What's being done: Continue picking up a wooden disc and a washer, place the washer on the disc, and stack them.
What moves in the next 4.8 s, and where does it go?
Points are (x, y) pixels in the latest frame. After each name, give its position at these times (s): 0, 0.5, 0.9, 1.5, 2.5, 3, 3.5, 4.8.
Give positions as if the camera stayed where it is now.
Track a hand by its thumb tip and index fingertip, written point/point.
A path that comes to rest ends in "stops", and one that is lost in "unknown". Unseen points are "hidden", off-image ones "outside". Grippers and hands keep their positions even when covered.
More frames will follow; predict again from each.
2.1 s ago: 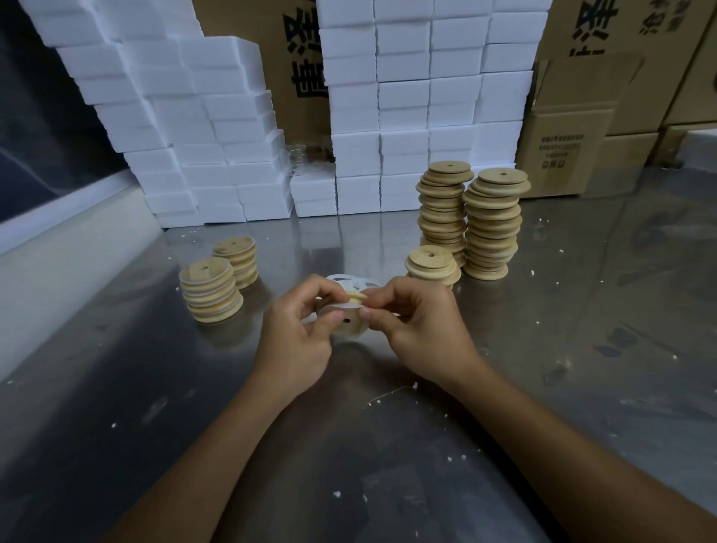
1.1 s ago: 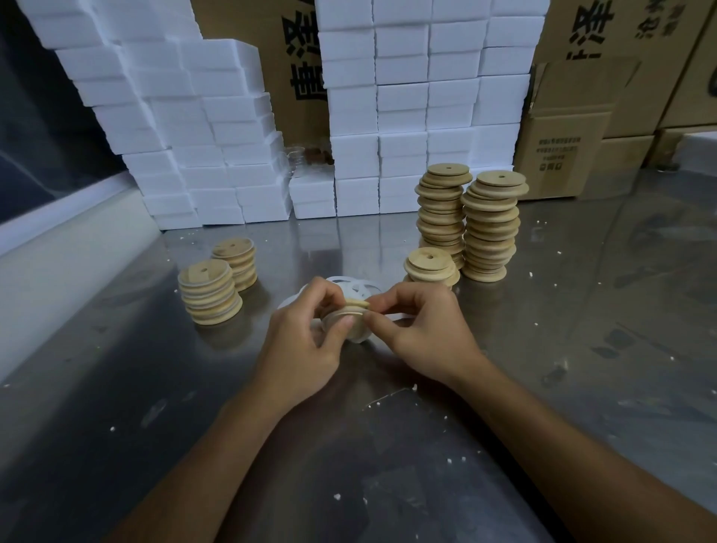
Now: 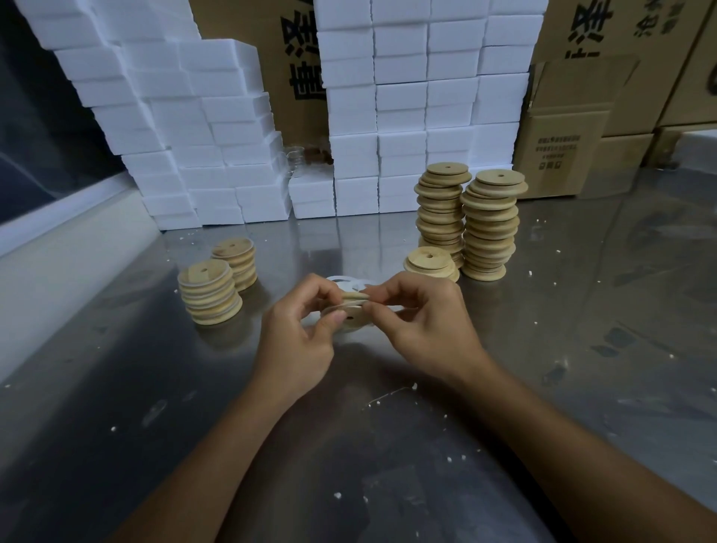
wooden disc: (351, 310) (348, 306) (359, 309) (353, 307) (356, 295) (355, 292) (246, 231) (229, 237)
translucent white washer: (351, 305) (349, 295) (354, 298) (351, 297) (357, 298) (355, 294) (245, 235) hidden
left hand: (345, 308)/(342, 301) (335, 308)/(326, 305) (349, 310)/(355, 289) (340, 310)/(337, 296) (346, 304)/(339, 281) (355, 314)/(344, 274) (242, 233)/(224, 202) (360, 310)/(350, 289)
right hand: (367, 304)/(366, 301) (366, 299)/(367, 296) (376, 293)/(371, 288) (370, 297)/(370, 293) (350, 331)/(370, 275) (348, 324)/(376, 278) (383, 279)/(382, 283) (409, 280)/(427, 265)

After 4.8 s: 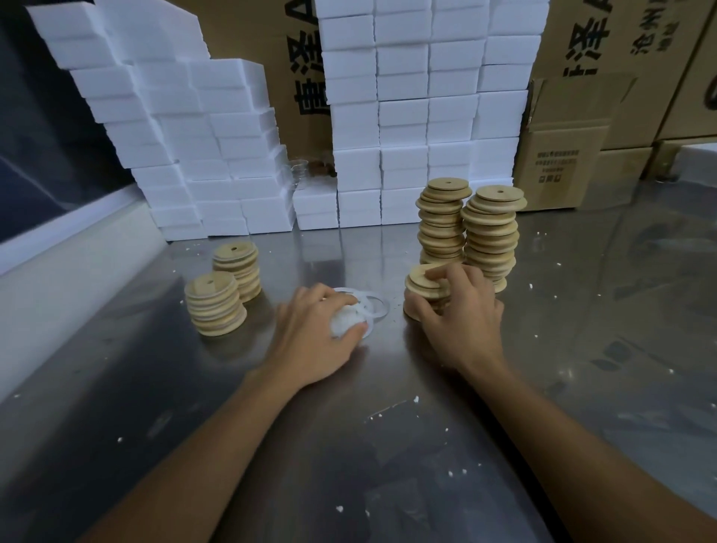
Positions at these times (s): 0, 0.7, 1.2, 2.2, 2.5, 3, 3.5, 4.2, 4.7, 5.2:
wooden disc: (429, 278) (412, 264) (419, 271) (377, 307) (370, 314) (365, 319) stops
translucent white washer: hidden hidden (321, 288) (369, 310) (368, 314) (365, 319) (365, 322) (362, 323) (357, 322) (363, 319)
left hand: (362, 323)/(353, 301) (362, 295)/(361, 296) (297, 296)/(300, 290) (350, 297)/(349, 302) (348, 296)/(347, 303) (346, 301)/(349, 303) (347, 304)/(349, 309) (342, 311)/(340, 313) (332, 316)/(330, 320) (356, 301)/(356, 302)
right hand: (411, 293)/(428, 278) (416, 274)/(415, 256) (420, 278)/(411, 272) (382, 294)/(382, 276) (384, 294)/(381, 296) (384, 304)/(383, 305) (386, 310)/(386, 313) (385, 311)/(384, 313) (383, 318)/(385, 324) (383, 306)/(381, 304)

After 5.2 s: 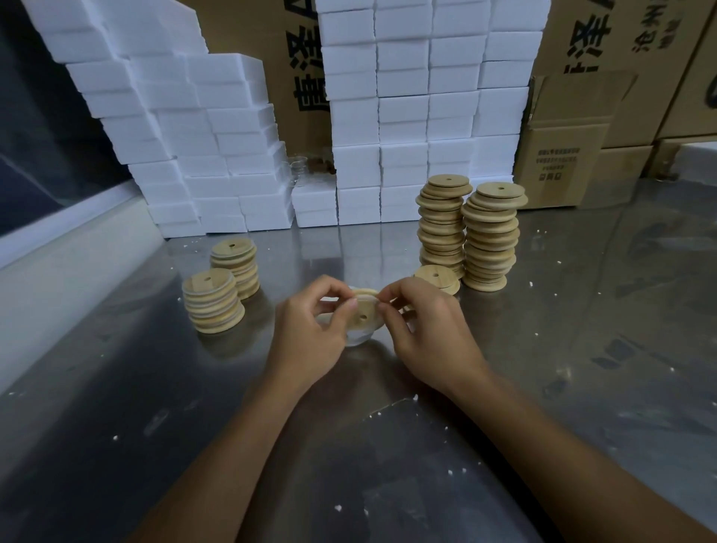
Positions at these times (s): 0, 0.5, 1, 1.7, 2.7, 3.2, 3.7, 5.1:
left hand: (355, 299)/(355, 300) (343, 305)/(346, 306) (345, 306)/(345, 308) (349, 306)/(355, 300) (349, 311)/(351, 318) (354, 309)/(357, 305) stops
right hand: (382, 303)/(380, 301) (384, 307)/(385, 309) (385, 310)/(384, 310) (398, 303)/(392, 305) (390, 312)/(388, 314) (387, 312)/(386, 311) (385, 314)/(384, 316) (388, 307)/(383, 305)

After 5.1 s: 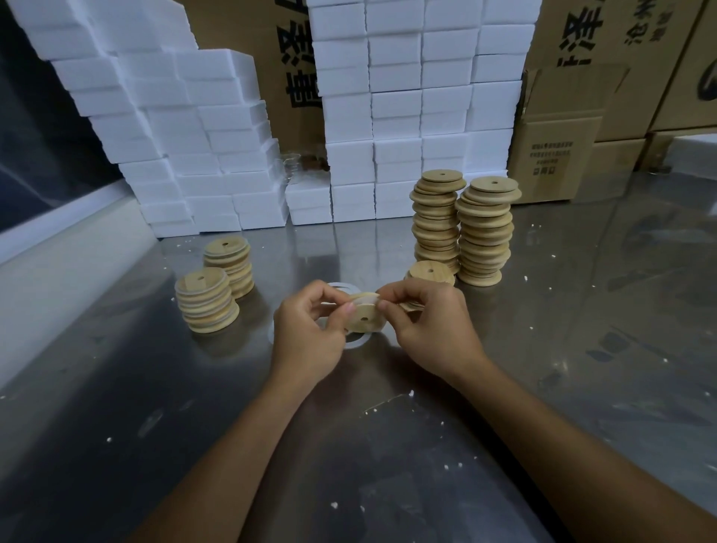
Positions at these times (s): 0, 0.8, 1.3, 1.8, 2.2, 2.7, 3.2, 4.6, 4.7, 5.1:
wooden disc: (364, 313) (360, 315) (355, 313) (354, 314) (349, 309) (352, 301) (371, 289) (336, 276) (286, 258) (195, 274)
translucent white washer: (364, 309) (362, 306) (356, 304) (355, 306) (351, 303) (351, 304) (371, 291) (337, 279) (287, 260) (196, 277)
left hand: (349, 305)/(349, 306) (352, 304)/(351, 299) (340, 298)/(340, 301) (337, 300)/(338, 301) (330, 296)/(328, 296) (330, 294)/(329, 297) (352, 305)/(346, 307) (320, 276)/(307, 273) (275, 258)/(255, 260) (179, 274)/(173, 281)
right hand: (383, 303)/(378, 301) (378, 310)/(378, 310) (372, 306)/(372, 305) (376, 309)/(376, 312) (374, 308)/(375, 309) (377, 303)/(376, 305) (376, 302)/(374, 265) (378, 283)/(383, 275) (388, 278)/(387, 275) (393, 277)/(390, 274)

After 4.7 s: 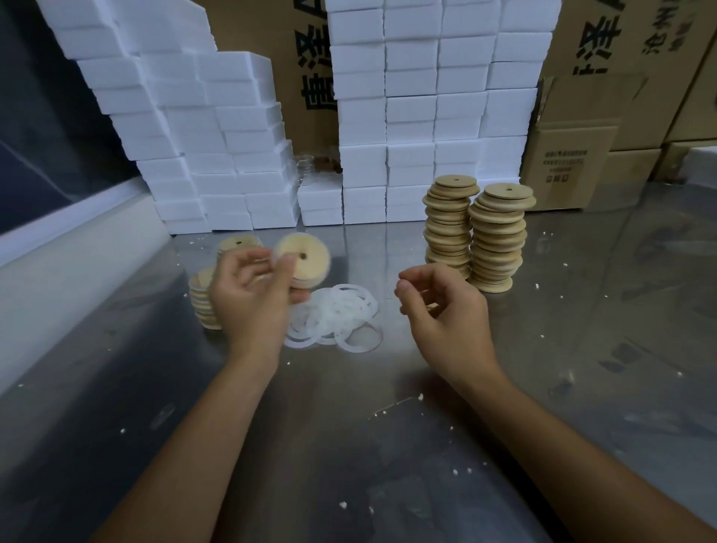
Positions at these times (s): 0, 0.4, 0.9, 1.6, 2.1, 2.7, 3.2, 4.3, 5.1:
wooden disc: (301, 259) (210, 272) (231, 284) (259, 295) (271, 268) (212, 271) stops
translucent white washer: (301, 261) (210, 274) (231, 286) (258, 295) (271, 267) (211, 273) hidden hidden hidden
wooden disc: hidden hidden hidden hidden hidden hidden (437, 279) (435, 259) (350, 314)
translucent white washer: hidden hidden hidden hidden hidden hidden hidden (348, 320) (383, 320)
left hand: (289, 258)/(270, 259) (194, 271)/(188, 278) (194, 263)/(188, 253) (252, 338)/(263, 298) (244, 277)/(252, 259) (199, 299)/(199, 277) (348, 331)/(341, 311) (333, 304)/(354, 299) (347, 297)/(369, 296)
right hand: (400, 282)/(400, 279) (405, 280)/(403, 278) (404, 283)/(402, 279) (403, 282)/(401, 281) (404, 281)/(403, 281) (413, 281)/(409, 278) (432, 302)/(434, 284) (453, 263)/(452, 250) (388, 294)/(385, 283)

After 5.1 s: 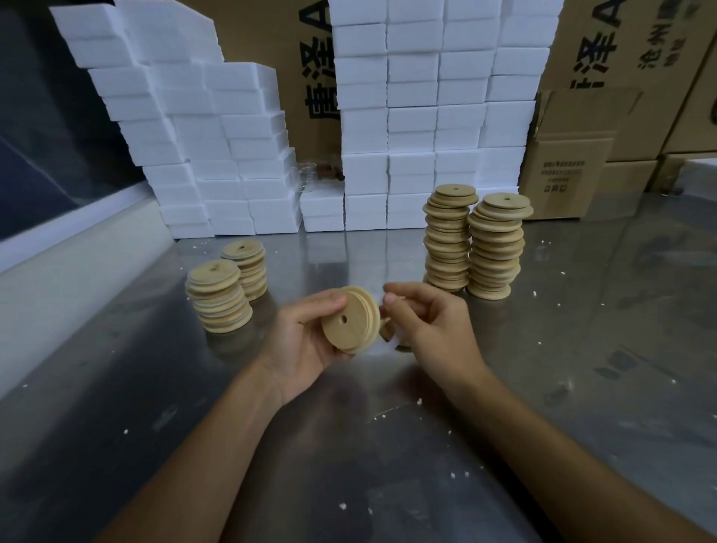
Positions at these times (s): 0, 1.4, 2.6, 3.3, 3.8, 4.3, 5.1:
wooden disc: (351, 319) (383, 315) (373, 319) (366, 328) stops
translucent white washer: (383, 325) (361, 319) (371, 321) (365, 333) (365, 330) (365, 328) (362, 334)
left hand: (348, 302)/(370, 301) (360, 302)/(360, 303) (361, 307)/(365, 300) (354, 312)/(355, 310) (352, 310)/(355, 312) (350, 314)/(352, 314) (342, 319)/(341, 320)
right hand: (388, 299)/(385, 288) (395, 290)/(378, 281) (384, 305)/(387, 311) (382, 316)/(383, 319) (381, 312)/(383, 318) (381, 317)/(382, 318) (380, 322)/(382, 320)

